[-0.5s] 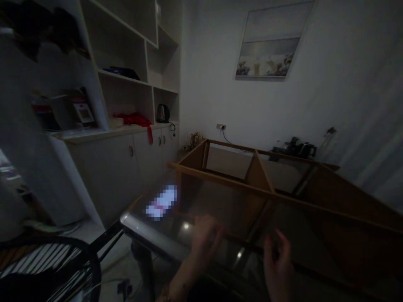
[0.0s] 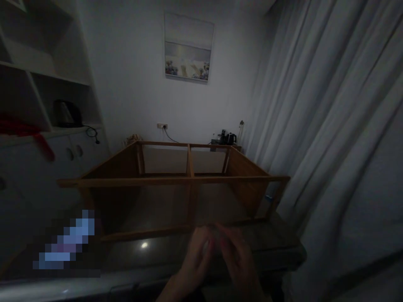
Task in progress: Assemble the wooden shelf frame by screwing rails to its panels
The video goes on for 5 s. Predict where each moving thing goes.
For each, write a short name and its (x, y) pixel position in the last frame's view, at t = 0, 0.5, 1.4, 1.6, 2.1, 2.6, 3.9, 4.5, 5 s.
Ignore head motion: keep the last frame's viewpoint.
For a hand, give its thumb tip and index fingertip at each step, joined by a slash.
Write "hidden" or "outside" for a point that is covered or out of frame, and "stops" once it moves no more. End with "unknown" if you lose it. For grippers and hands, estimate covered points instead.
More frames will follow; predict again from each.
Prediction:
left hand: (212, 244)/(218, 244) (225, 256)/(228, 250) (266, 250)/(265, 258) (271, 241)/(272, 249) (264, 191)/(244, 168) (268, 177)/(273, 175) (268, 176)/(272, 178) stops
right hand: (222, 242)/(215, 229) (228, 257)/(221, 249) (271, 259)/(267, 259) (283, 255)/(279, 256) (292, 203)/(289, 205) (282, 189)/(280, 190) (275, 181)/(283, 184) (272, 182)/(293, 186) (275, 181)/(292, 186)

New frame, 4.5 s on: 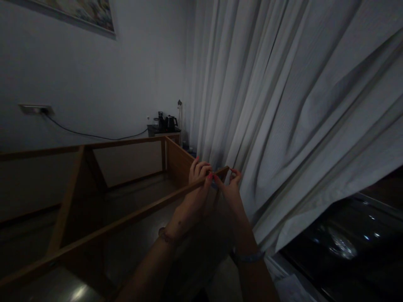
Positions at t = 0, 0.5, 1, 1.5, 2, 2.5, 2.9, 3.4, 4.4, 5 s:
small metal hex key: hidden hidden hidden (219, 206) (217, 181) (217, 179) (218, 179) (218, 180) (222, 182) (220, 180)

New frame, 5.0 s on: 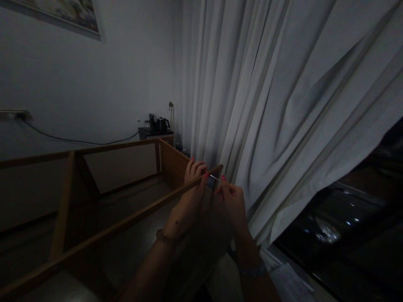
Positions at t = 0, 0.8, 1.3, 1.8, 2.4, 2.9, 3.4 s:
small metal hex key: (215, 178) (213, 177) (213, 177) (214, 178) (214, 179) (236, 209) hidden
left hand: (206, 175)/(211, 173) (206, 174)/(209, 172) (205, 173)/(209, 172) (205, 174)/(209, 173) (205, 174)/(209, 172) (213, 184)/(202, 164) (186, 256)/(181, 223)
right hand: (222, 177)/(216, 195) (219, 192)/(217, 178) (218, 187)/(215, 178) (221, 180)/(215, 181) (223, 181)/(218, 187) (242, 201)/(234, 208) (188, 238)/(183, 232)

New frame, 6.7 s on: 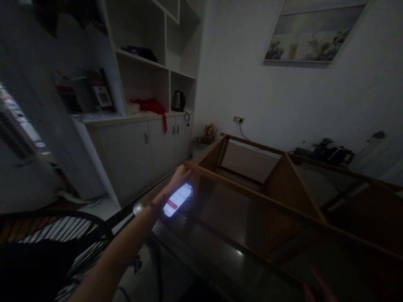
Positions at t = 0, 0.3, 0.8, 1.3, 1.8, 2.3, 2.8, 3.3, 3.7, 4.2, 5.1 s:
left hand: (195, 167)/(195, 170) (200, 174)/(200, 175) (208, 182)/(205, 182) (217, 183)/(214, 186) (228, 238)/(229, 248) (227, 244)/(231, 256) (200, 213)/(206, 211) (201, 222)/(209, 214) stops

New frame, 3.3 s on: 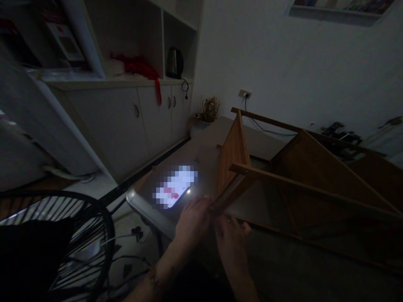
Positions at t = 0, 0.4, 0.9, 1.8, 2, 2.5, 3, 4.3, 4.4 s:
left hand: (205, 212)/(214, 202) (206, 213)/(215, 203) (207, 212)/(214, 204) (206, 214)/(214, 204) (206, 216)/(214, 206) (224, 216)/(224, 166) (256, 212)/(256, 160) (246, 265)/(251, 279) unknown
right hand: (220, 221)/(213, 221) (218, 219)/(216, 224) (219, 214)/(216, 218) (218, 209)/(222, 212) (217, 212)/(222, 215) (219, 220)/(225, 218) (219, 221)/(224, 218) (223, 298)/(210, 280) (221, 300)/(209, 279)

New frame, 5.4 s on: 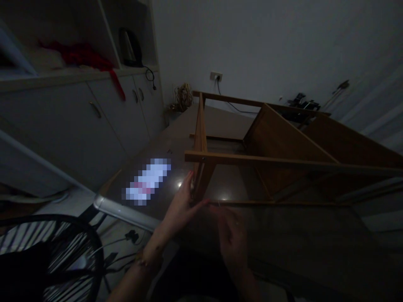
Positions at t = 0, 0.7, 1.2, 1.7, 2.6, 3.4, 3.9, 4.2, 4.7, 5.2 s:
small metal hex key: (219, 204) (210, 197) (208, 213) (205, 234) (195, 239) hidden hidden hidden hidden hidden
left hand: (206, 198)/(192, 172) (200, 198)/(195, 185) (194, 217)/(194, 198) (185, 215)/(189, 206) (189, 214)/(192, 214) (191, 213)/(190, 218) (171, 220)/(182, 203) unknown
right hand: (220, 217)/(212, 209) (209, 207)/(203, 197) (211, 221)/(202, 214) (209, 253)/(200, 248) (198, 252)/(193, 251) (203, 245)/(196, 248) (204, 244)/(197, 247) (203, 244)/(196, 247) (200, 249)/(194, 249) (199, 250)/(194, 248)

